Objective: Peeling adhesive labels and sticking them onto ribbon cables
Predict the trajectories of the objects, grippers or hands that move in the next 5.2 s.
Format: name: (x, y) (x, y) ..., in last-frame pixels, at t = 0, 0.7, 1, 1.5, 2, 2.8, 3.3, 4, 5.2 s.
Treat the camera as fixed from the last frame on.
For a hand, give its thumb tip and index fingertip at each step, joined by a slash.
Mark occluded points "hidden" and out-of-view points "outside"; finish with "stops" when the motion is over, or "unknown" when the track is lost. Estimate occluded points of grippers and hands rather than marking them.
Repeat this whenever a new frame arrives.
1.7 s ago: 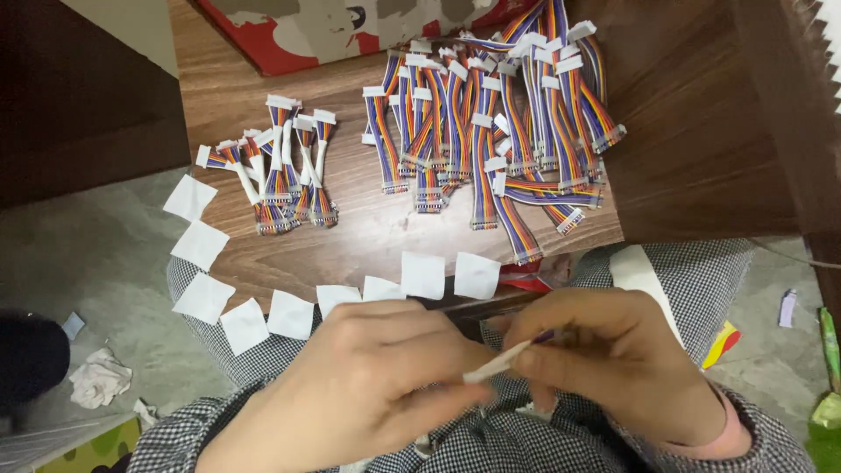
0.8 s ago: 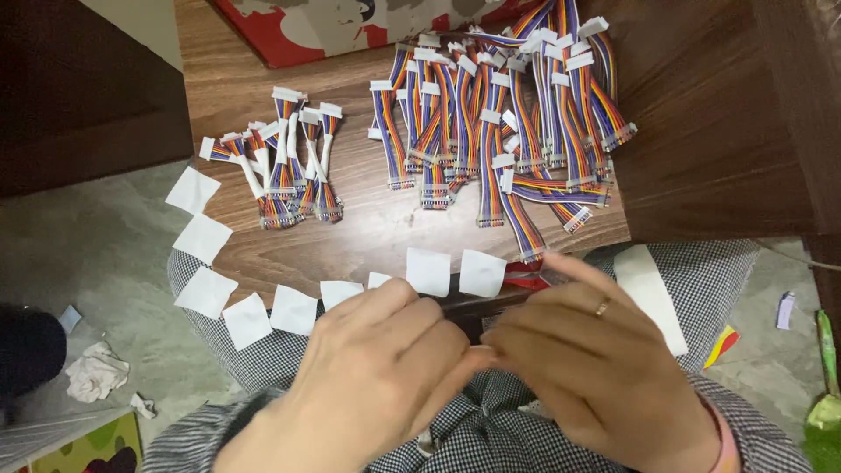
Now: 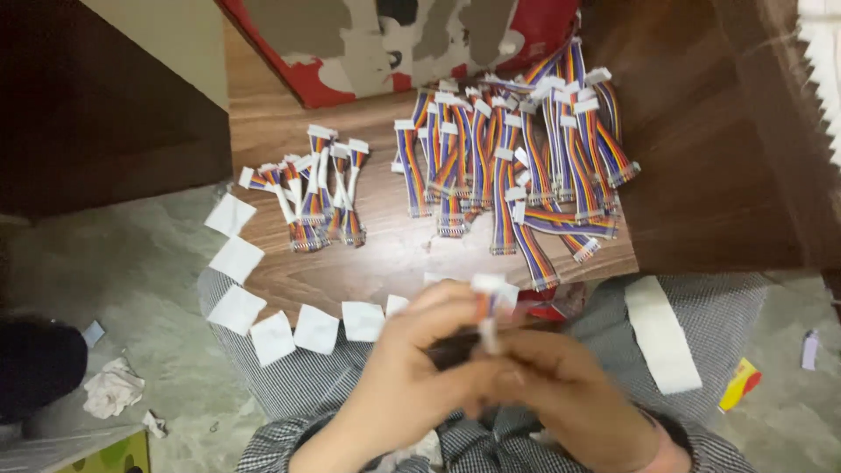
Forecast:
rainbow ribbon cable: (490, 326) (340, 196) stops
rainbow ribbon cable: hidden hidden (508, 133) (477, 309) (460, 359) (454, 300) (488, 277) (439, 297) (467, 358)
white adhesive label: (489, 336) (340, 194) stops
white adhesive label: (230, 215) (230, 215) (230, 215) (230, 215) (230, 215) (361, 276) (429, 294) (434, 316) (460, 341)
left hand: (510, 371)/(509, 333) (498, 195)/(451, 169) (479, 192)/(473, 187) (471, 276)/(484, 247) (459, 369)/(445, 368) (357, 280)/(350, 269) (406, 304)/(415, 295) (442, 309)/(429, 318) (447, 379)/(438, 380)
right hand: (498, 366)/(469, 375) (527, 323)/(495, 305) (558, 288)/(524, 248) (480, 338)/(464, 372) (480, 365)/(456, 382) (469, 308)/(435, 314) (502, 292)/(477, 281) (473, 343)/(459, 303) (492, 376)/(500, 372)

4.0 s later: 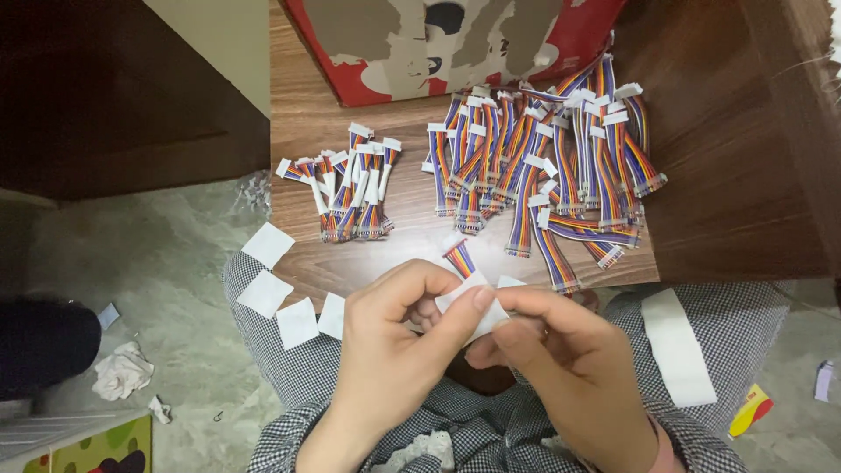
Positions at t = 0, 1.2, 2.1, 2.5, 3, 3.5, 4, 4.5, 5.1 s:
rainbow ribbon cable: (478, 289) (502, 351) (535, 348) (519, 358) (521, 356) (496, 348) (447, 278) (424, 142) (414, 169)
white adhesive label: (472, 307) (497, 333) (525, 350) (515, 359) (519, 356) (499, 348) hidden hidden (414, 169)
left hand: (481, 301)/(467, 309) (483, 369)/(474, 369) (493, 367)/(518, 338) (509, 373)/(520, 342) (499, 363)/(511, 346) (521, 362)/(524, 346) (461, 265)/(443, 293) (403, 121)/(388, 126) (529, 207)/(505, 238)
right hand: (505, 338)/(492, 299) (524, 371)/(533, 367) (543, 365)/(527, 349) (540, 371)/(525, 349) (534, 369)/(526, 347) (527, 364)/(492, 339) (503, 359)/(464, 334) (539, 337)/(499, 310) (564, 230)/(510, 207)

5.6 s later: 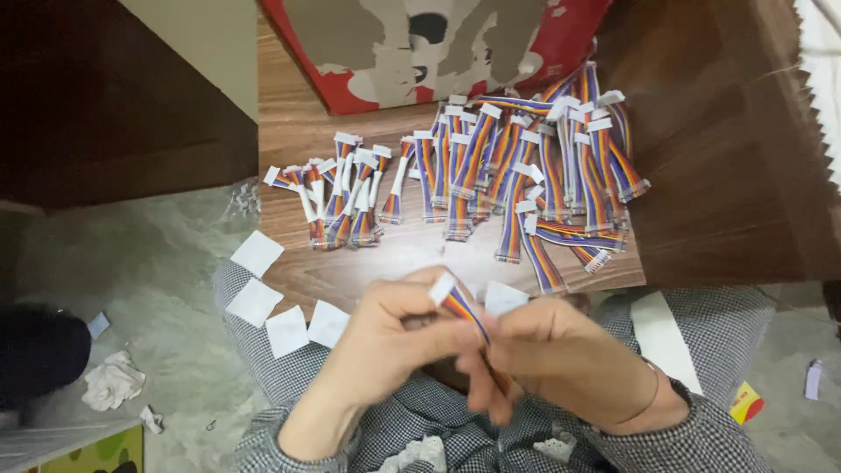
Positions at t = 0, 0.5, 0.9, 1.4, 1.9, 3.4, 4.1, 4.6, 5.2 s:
rainbow ribbon cable: (473, 322) (486, 317) (475, 312) (492, 303) (463, 300) (491, 367) (494, 340) (496, 323) (395, 229)
white adhesive label: (256, 254) (275, 258) (431, 322) (471, 339) (458, 320) (490, 367) (495, 341) (498, 324) (395, 229)
left hand: (472, 338)/(481, 334) (261, 267)/(262, 269) (434, 322)/(404, 322) (465, 344)/(471, 338) (469, 319)/(452, 334) (484, 375)/(480, 360) (492, 358)/(466, 361) (504, 350)/(515, 333) (444, 181)/(413, 187)
right hand: (490, 349)/(472, 375) (502, 321)/(480, 340) (488, 324)/(468, 334) (502, 325)/(486, 300) (493, 349)/(473, 317) (518, 377)/(506, 370) (511, 372)/(499, 350) (508, 353)/(473, 356) (523, 339)/(487, 309)

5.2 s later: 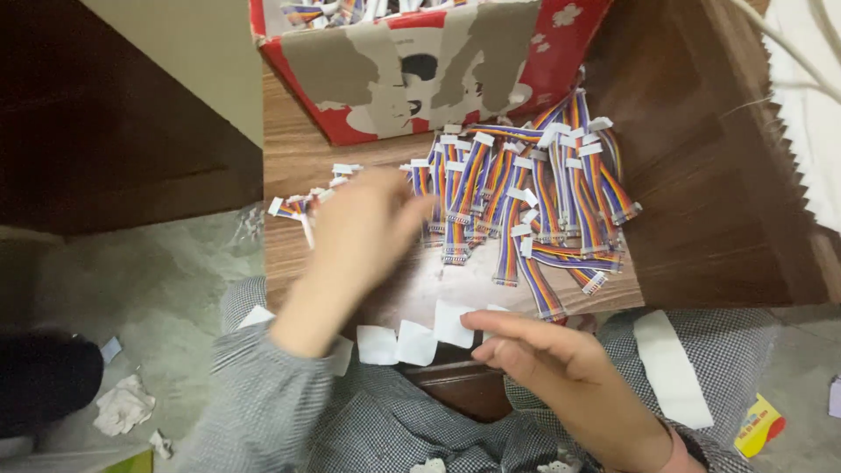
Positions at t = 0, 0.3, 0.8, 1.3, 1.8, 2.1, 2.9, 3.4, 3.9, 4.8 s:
rainbow ribbon cable: (381, 251) (347, 220) stops
rainbow ribbon cable: (470, 177) (480, 178) (502, 282) (466, 321) (464, 337) (476, 320) (484, 308) (451, 315) (456, 341) (471, 376)
white adhesive label: (381, 251) (347, 220) stops
white adhesive label: (255, 317) (255, 317) (255, 317) (255, 317) (255, 317) (263, 328) (436, 339) (454, 337) (448, 347) (466, 373)
left hand: (430, 203)/(401, 209) (462, 219)/(443, 227) (525, 341)/(504, 324) (453, 291)/(463, 255) (394, 340)/(391, 308) (246, 335)/(245, 335) (421, 335)/(426, 343) (466, 334)/(453, 342) (441, 301)/(464, 297) (456, 401)/(466, 385)
right hand: (506, 352)/(472, 324) (547, 311)/(514, 285) (522, 303)/(495, 310) (482, 353)/(461, 364) (487, 354)/(463, 355) (495, 324)/(470, 344) (504, 327)/(479, 320) (489, 355)/(471, 331) (479, 374)/(479, 355) (493, 396)/(503, 364)

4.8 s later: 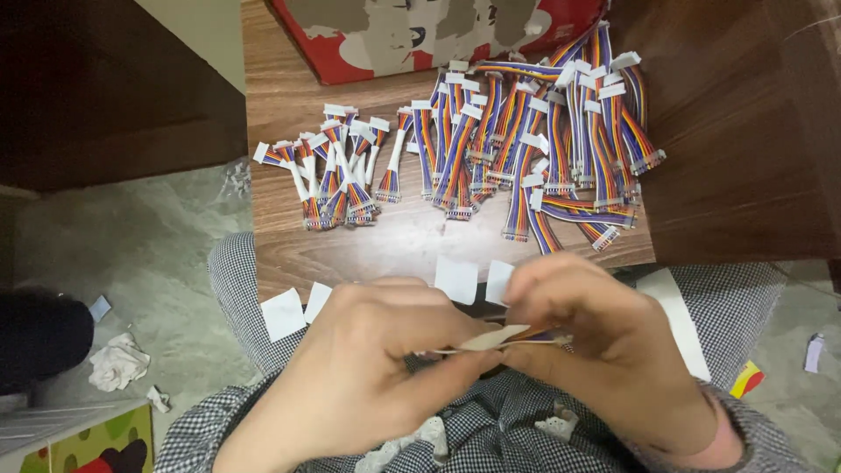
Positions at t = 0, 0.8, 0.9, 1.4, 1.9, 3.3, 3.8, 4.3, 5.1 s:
rainbow ribbon cable: (497, 340) (494, 339) (494, 341) (495, 353) (490, 308) (381, 156) stops
rainbow ribbon cable: hidden hidden hidden hidden hidden (463, 171) (484, 285) (464, 326) (463, 313)
white adhesive label: (491, 338) (490, 338) (491, 340) (494, 352) (495, 315) (381, 155) stops
white adhesive label: (282, 314) (282, 314) (282, 314) (282, 314) (282, 314) (282, 314) (282, 314) (282, 314) (400, 333)
left hand: (475, 367)/(486, 349) (479, 354)/(497, 323) (476, 350)/(488, 337) (494, 352)/(456, 361) (520, 360)/(510, 324) (441, 205)/(436, 218) (483, 259)/(491, 221) (460, 345)/(474, 331) (387, 359)/(382, 355)
right hand: (511, 360)/(524, 326) (517, 352)/(506, 336) (517, 356)/(499, 338) (499, 368)/(487, 342) (508, 356)/(489, 330) (550, 260)/(518, 213) (496, 318)/(469, 327) (481, 342)/(467, 358) (470, 322)/(451, 346)

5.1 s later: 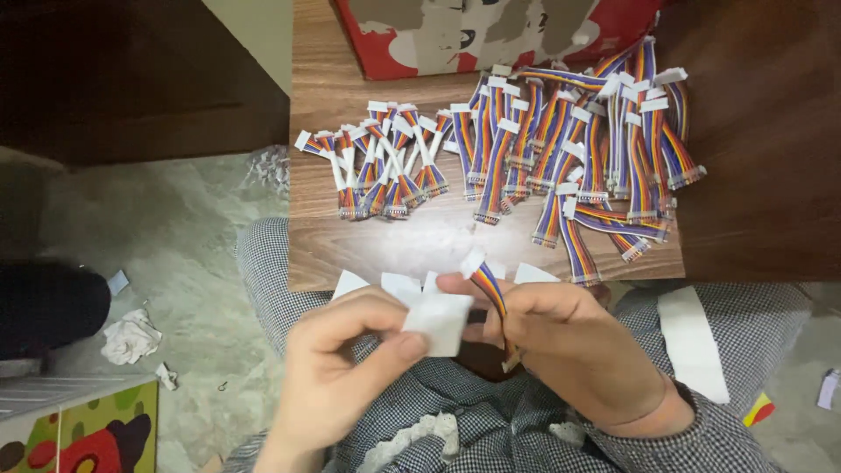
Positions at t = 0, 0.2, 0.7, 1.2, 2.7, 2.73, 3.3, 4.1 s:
rainbow ribbon cable: (499, 309) (514, 318) (532, 285) (503, 277) (535, 338) (533, 333) (525, 345) (543, 351)
white adhesive label: (438, 323) (464, 317) (498, 319) (504, 309) (521, 328) (525, 323) (522, 326) (538, 349)
left hand: (420, 348)/(416, 343) (452, 329)/(446, 316) (464, 322)/(465, 308) (502, 302)/(489, 296) (494, 362)/(505, 351) (496, 358)/(507, 350) (504, 349)/(501, 351) (539, 378)/(534, 360)
right hand: (505, 318)/(486, 340) (523, 332)/(506, 344) (543, 304)/(525, 294) (533, 331)/(506, 294) (555, 371)/(540, 330) (556, 378)/(537, 328) (552, 373)/(558, 365) (543, 369)/(561, 364)

